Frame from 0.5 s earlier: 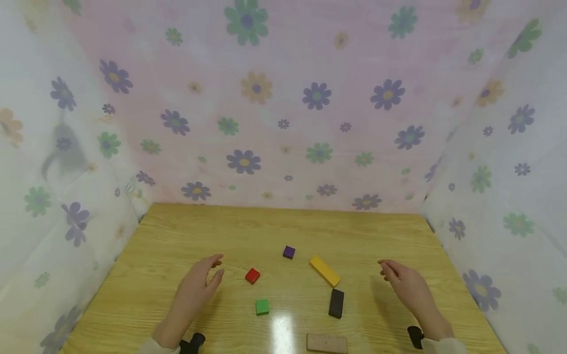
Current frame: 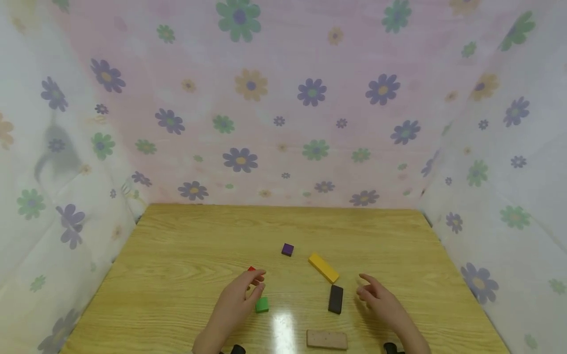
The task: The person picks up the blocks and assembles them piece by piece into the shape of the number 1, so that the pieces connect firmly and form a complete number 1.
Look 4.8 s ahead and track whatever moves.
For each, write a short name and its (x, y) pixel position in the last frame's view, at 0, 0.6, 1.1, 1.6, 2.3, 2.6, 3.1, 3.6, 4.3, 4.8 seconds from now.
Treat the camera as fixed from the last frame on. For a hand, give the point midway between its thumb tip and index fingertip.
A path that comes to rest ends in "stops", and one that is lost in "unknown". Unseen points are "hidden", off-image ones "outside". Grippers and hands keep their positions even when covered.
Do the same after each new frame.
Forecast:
plain wooden block: (327, 339) (327, 339) (327, 339) (327, 339) (324, 337) (321, 334) (316, 328) (314, 323) (312, 318) (310, 315)
black rectangular block: (336, 299) (336, 299) (335, 298) (335, 298) (336, 299) (337, 299) (335, 301) (334, 301) (323, 293) (317, 290)
left hand: (270, 279) (292, 309) (299, 318) (314, 332) (319, 337) (314, 334) (310, 327) (309, 324) (311, 322) (309, 319)
right hand: (364, 281) (344, 288) (339, 288) (337, 290) (339, 297) (340, 297) (341, 292) (339, 292) (327, 285) (320, 283)

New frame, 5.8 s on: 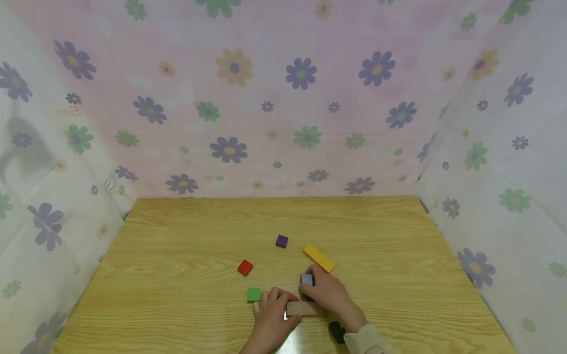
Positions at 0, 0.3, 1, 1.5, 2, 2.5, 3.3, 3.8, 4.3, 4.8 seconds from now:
right hand: (308, 283) (308, 282) (309, 281) (309, 281) (313, 277) (320, 272) (336, 260) (331, 261) (323, 258) (316, 257)

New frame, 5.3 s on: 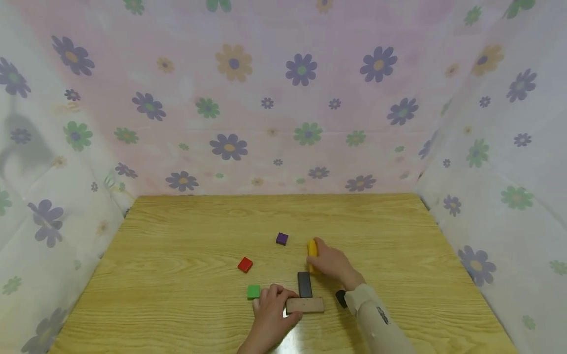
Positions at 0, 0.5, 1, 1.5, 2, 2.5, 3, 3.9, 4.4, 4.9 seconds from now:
long yellow block: (313, 252) (305, 249) (303, 251) (302, 253) stops
right hand: (317, 248) (310, 244) (309, 247) (305, 250) stops

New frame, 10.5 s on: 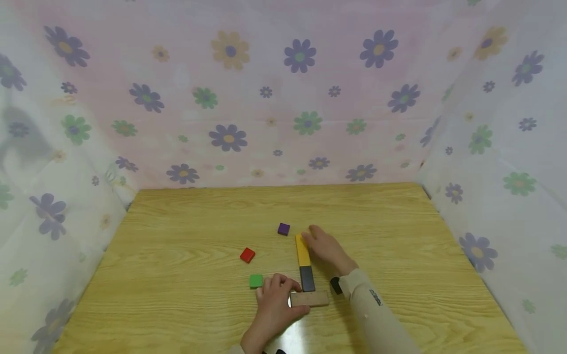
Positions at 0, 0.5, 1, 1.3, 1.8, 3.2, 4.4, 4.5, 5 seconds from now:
small purple square block: (283, 229) (283, 229) (283, 229) (284, 229) (284, 230) (303, 224) stops
right hand: (312, 230) (300, 223) (288, 224) (286, 224) (287, 231) (306, 224) stops

